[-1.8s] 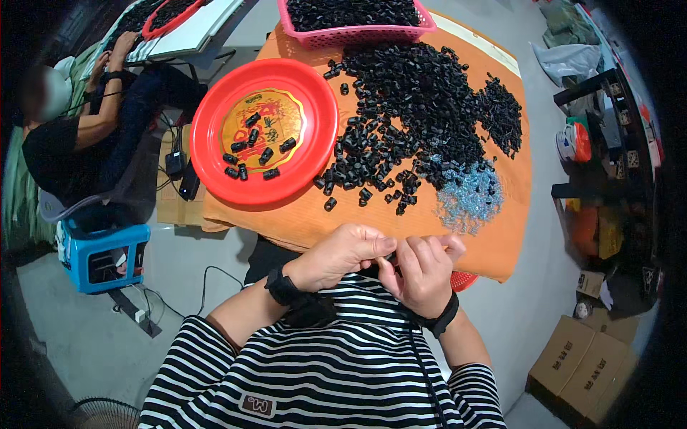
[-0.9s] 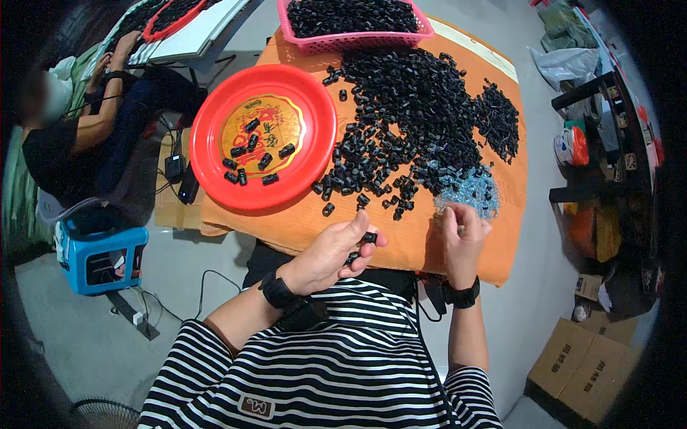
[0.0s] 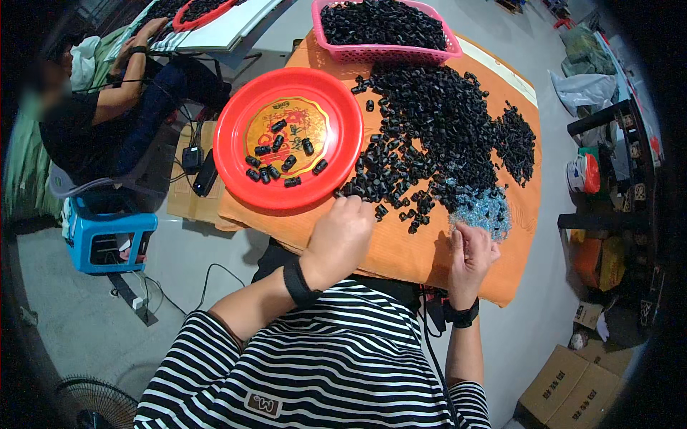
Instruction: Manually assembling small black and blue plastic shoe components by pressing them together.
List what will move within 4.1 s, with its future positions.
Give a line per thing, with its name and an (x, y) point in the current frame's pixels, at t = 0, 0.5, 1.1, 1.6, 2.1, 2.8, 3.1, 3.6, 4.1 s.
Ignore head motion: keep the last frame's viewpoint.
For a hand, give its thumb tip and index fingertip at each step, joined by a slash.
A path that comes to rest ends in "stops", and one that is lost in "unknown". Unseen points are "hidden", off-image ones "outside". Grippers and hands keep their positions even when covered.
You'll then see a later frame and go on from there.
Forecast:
black plastic barrel piece: hidden hidden (407, 256) (411, 249) (411, 251) (402, 278) (403, 271) (405, 261) (407, 257)
left hand: (370, 223)/(366, 219) (379, 220)/(384, 210) (404, 248)/(417, 249) (402, 248)/(411, 242) (406, 254)/(410, 246) (397, 277)/(404, 269) (399, 275)/(406, 267) (399, 263)/(404, 255) (402, 258)/(409, 252)
right hand: (457, 233)/(459, 228) (450, 237)/(454, 230) (434, 251)/(436, 243) (421, 258)/(422, 250) (420, 257)/(423, 250) (409, 250)/(409, 239) (410, 246)/(412, 236) (416, 265)/(416, 254) (426, 259)/(426, 250)

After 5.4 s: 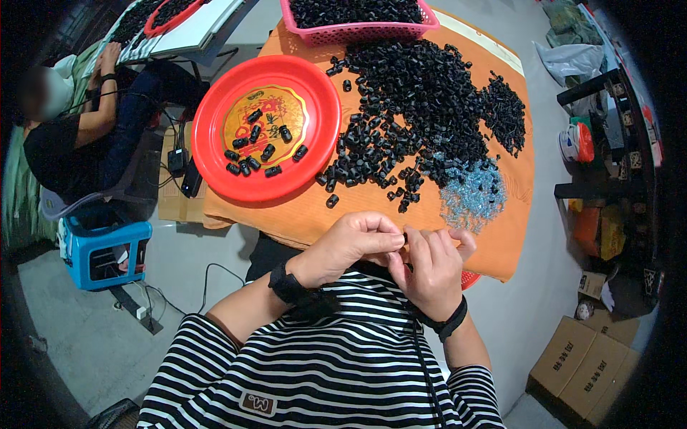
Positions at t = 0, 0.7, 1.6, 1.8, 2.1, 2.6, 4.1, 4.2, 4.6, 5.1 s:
black plastic barrel piece: (403, 242) (395, 247) hidden hidden hidden hidden (371, 233) stops
black plastic barrel piece: (332, 201) (332, 201) (332, 201) (332, 201) (349, 210) (386, 231) (401, 236) stops
left hand: (397, 234)/(401, 240) (391, 235)/(392, 251) (339, 211)/(327, 204) (346, 214)/(327, 194) (348, 210)/(334, 197) (381, 213)/(397, 223) (400, 240)/(403, 232) (399, 239)/(403, 232) (399, 244)/(403, 237) (397, 237)/(403, 234)
right hand: (394, 253)/(406, 232) (388, 257)/(405, 234) (441, 210)/(441, 203) (440, 209)/(438, 203) (443, 204)/(442, 198) (424, 227)/(424, 217) (412, 239)/(412, 231) (412, 240)/(410, 232) (428, 198)/(428, 192) (426, 214)/(429, 211)

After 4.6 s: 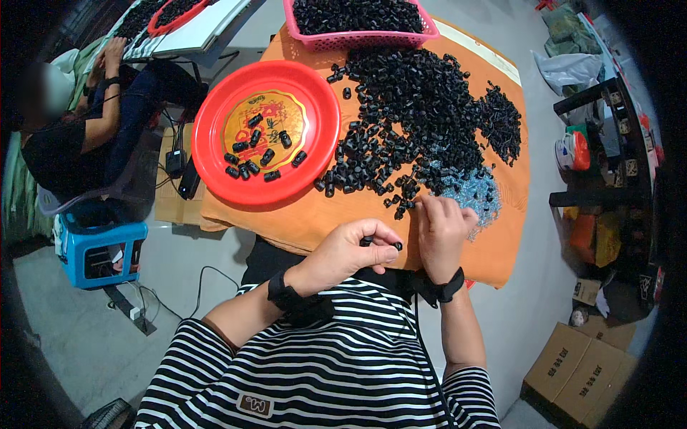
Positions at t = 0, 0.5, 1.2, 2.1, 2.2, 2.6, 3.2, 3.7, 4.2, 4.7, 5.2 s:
black plastic barrel piece: (397, 247) (395, 242) (398, 241) (397, 248) (396, 248) (397, 254) (387, 237) (397, 250) (399, 263) (379, 237) (385, 243)
small black plastic cap: hidden (421, 218) (405, 238) (402, 242) (400, 242) (394, 238) (386, 232) (398, 245) hidden hidden hidden
left hand: (395, 250)/(399, 243) (393, 243)/(399, 240) (397, 248)/(399, 241) (395, 237)/(396, 255) (391, 238)/(395, 253) (398, 241)/(395, 257) (385, 239)/(390, 242) (394, 248)/(391, 260) (392, 253)/(394, 265) (373, 236)/(384, 235) (380, 243)/(390, 245)
right hand: (424, 205)/(424, 199) (422, 221)/(425, 217) (408, 244)/(408, 233) (391, 257)/(406, 233) (390, 258)/(404, 235) (391, 262)/(402, 244) (440, 225)/(441, 203) (391, 265)/(398, 236) (392, 271)/(400, 252) (439, 236)/(438, 221) (442, 224)/(445, 213)

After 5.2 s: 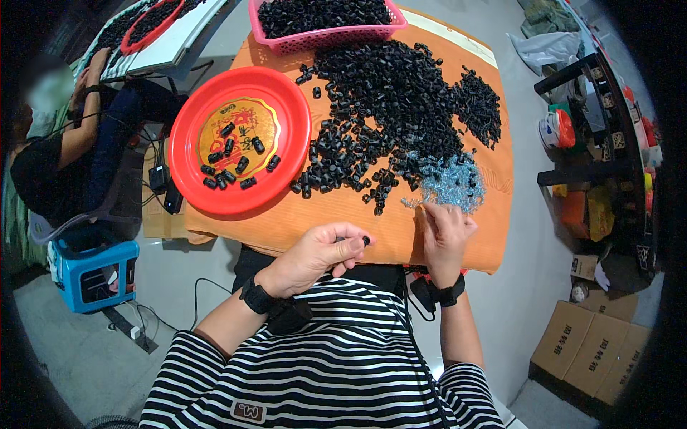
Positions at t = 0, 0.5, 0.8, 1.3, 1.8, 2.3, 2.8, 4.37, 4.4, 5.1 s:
black plastic barrel piece: hidden hidden hidden hidden hidden (354, 215) (369, 232) (373, 251) stops
left hand: (361, 240)/(372, 241) (266, 167)/(258, 143) (326, 179)/(331, 158) (344, 197)/(343, 188) (347, 192)/(347, 182) (354, 217)/(352, 216) (365, 231)/(372, 233) (368, 256)/(380, 249) stops
right hand: (426, 215)/(428, 203) (421, 209)/(426, 207) (425, 212)/(427, 208) (417, 214)/(420, 205) (415, 216)/(409, 199) (387, 200)/(374, 178) (387, 224)/(384, 214) (363, 213)/(361, 200) (362, 213)/(361, 202) (367, 209)/(362, 193)

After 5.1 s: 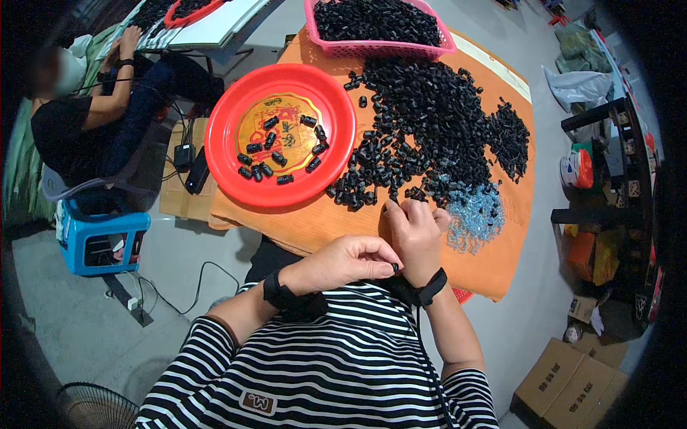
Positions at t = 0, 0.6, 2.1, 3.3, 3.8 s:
black plastic barrel piece: (395, 267) (388, 245) (392, 254) hidden hidden
left hand: (390, 271)/(400, 267) (384, 250)/(394, 248) (389, 241)/(393, 250) (373, 220)/(374, 216) (374, 207)/(373, 194)
right hand: (393, 223)/(392, 207) (411, 222)/(411, 211) (389, 261)/(403, 237) (442, 234)/(439, 226) (434, 239)/(441, 239)

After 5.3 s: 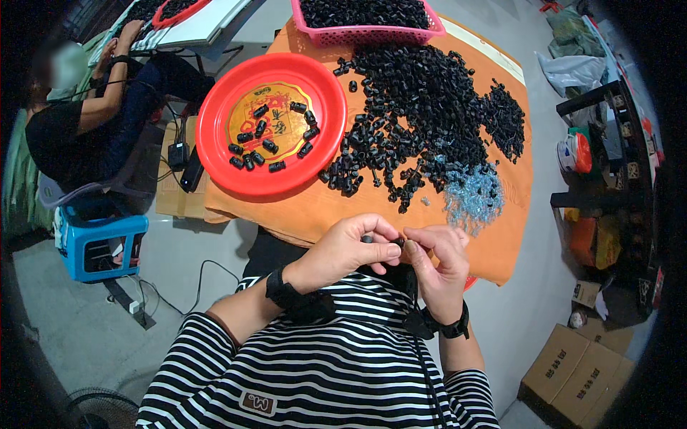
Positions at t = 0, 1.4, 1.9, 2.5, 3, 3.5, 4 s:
black plastic barrel piece: (367, 239) (355, 259) (355, 263) hidden hidden hidden hidden
black plastic barrel piece: (398, 243) (387, 265) (389, 271) (386, 271) (388, 277) (383, 280) (379, 262)
left hand: (397, 247)/(398, 239) (383, 271)/(390, 262) (386, 276)/(387, 264) (382, 265)/(387, 269) (386, 265)/(383, 282) (387, 261)/(383, 282) (381, 248)/(391, 255)
right hand: (409, 245)/(409, 237) (414, 249)/(410, 240) (396, 268)/(393, 262) (381, 283)/(391, 264) (377, 286)/(396, 263) (375, 285)/(388, 268) (431, 205)/(429, 200)

